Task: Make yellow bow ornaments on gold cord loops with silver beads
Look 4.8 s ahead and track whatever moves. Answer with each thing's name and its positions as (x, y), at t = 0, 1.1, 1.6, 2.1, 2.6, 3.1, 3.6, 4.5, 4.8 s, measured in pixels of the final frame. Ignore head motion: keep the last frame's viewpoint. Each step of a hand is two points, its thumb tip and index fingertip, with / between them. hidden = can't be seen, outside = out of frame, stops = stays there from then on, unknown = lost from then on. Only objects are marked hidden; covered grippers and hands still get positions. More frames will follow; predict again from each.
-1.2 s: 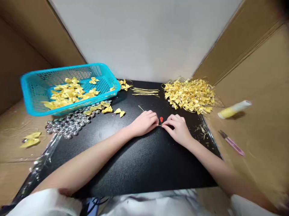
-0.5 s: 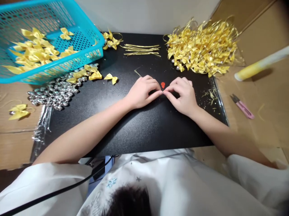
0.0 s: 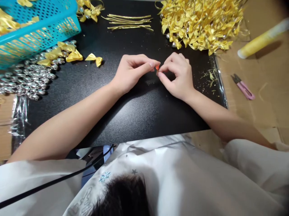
left hand: (158, 64)/(157, 70) (160, 74)/(154, 76) (160, 73)/(153, 76) (158, 72)/(152, 76) (157, 72)/(152, 77) (153, 70)/(153, 75) (154, 69)/(153, 73) (154, 70)/(153, 74) (153, 72)/(152, 76)

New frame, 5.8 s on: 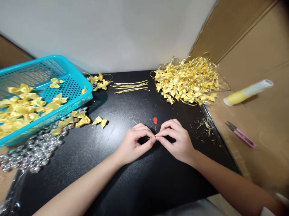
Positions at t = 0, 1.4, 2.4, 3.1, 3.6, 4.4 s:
left hand: (155, 140)/(156, 142) (155, 136)/(155, 139) (156, 137)/(155, 146) (155, 135)/(155, 143) (152, 131)/(152, 139) (154, 134)/(154, 142)
right hand: (157, 135)/(156, 138) (154, 138)/(156, 136) (158, 133)/(159, 137) (161, 132)/(156, 132) (159, 142)/(154, 140) (161, 136)/(152, 135)

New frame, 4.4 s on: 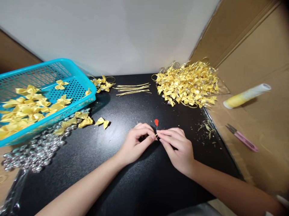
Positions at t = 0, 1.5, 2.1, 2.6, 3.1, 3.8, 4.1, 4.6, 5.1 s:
left hand: (156, 135)/(156, 143) (155, 135)/(154, 140) (156, 136)/(157, 139) (156, 136)/(157, 139) (158, 142)/(162, 130) (157, 137)/(158, 140) stops
right hand: (162, 137)/(154, 136) (163, 135)/(165, 138) (158, 138)/(162, 134) (165, 137)/(171, 127) (164, 140)/(168, 131) (164, 142)/(168, 135) (158, 144)/(164, 130) (163, 138)/(168, 132) (171, 136)/(178, 129)

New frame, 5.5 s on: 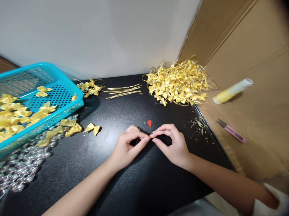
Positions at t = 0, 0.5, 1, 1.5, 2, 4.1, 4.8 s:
gold cord piece: (150, 137) (153, 138) (153, 137) (191, 136) (194, 133) hidden (152, 189)
pink thread snips: (232, 131) (232, 131) (232, 131) (232, 131) (227, 129) (230, 137) (230, 137)
left hand: (148, 139)/(150, 141) (148, 139)/(150, 142) (150, 142)/(153, 135) (193, 135)/(187, 143) (198, 135)/(194, 143) outside (143, 167)/(146, 160)
right hand: (154, 139)/(158, 132) (161, 137)/(165, 131) (164, 135)/(167, 131) (197, 134)/(199, 135) (227, 131)/(226, 129) (190, 128)/(186, 130) (144, 151)/(155, 158)

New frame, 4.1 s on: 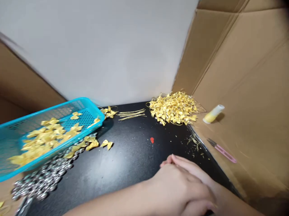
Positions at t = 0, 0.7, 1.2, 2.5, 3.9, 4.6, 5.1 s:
gold cord piece: hidden (155, 187) (160, 184) (143, 124) (146, 132) (142, 129) (140, 126)
yellow ribbon bow: (107, 144) (107, 144) (108, 145) (125, 119) (135, 123) (132, 120) (131, 121)
left hand: (213, 208)/(211, 214) (147, 177)/(150, 170) (107, 147)/(111, 148) (131, 118)/(128, 119) (140, 128)/(139, 125) (137, 123)/(133, 121) (135, 122)/(127, 123)
right hand: (184, 141)/(182, 144) (149, 152)/(157, 162) (152, 168)/(152, 170) (140, 119)/(140, 122) (139, 119)/(136, 121) (140, 117)/(140, 119) (137, 126)/(142, 124)

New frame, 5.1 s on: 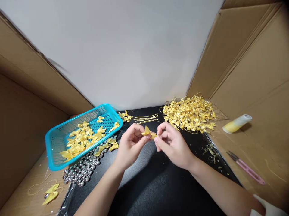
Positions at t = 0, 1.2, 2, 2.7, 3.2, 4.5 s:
gold cord piece: (157, 139) hidden hidden (156, 146) hidden (157, 147)
yellow ribbon bow: (149, 133) (148, 144) (152, 147) (148, 138) (149, 136) (150, 137)
left hand: (152, 135)/(145, 135) (149, 146)/(149, 153) (151, 153)/(152, 157) (152, 147)/(149, 137) (151, 142)/(150, 135) (153, 144)/(151, 134)
right hand: (154, 138)/(159, 137) (154, 152)/(155, 158) (156, 152)/(156, 157) (157, 138)/(153, 141) (154, 136)/(155, 139) (153, 136)/(153, 141)

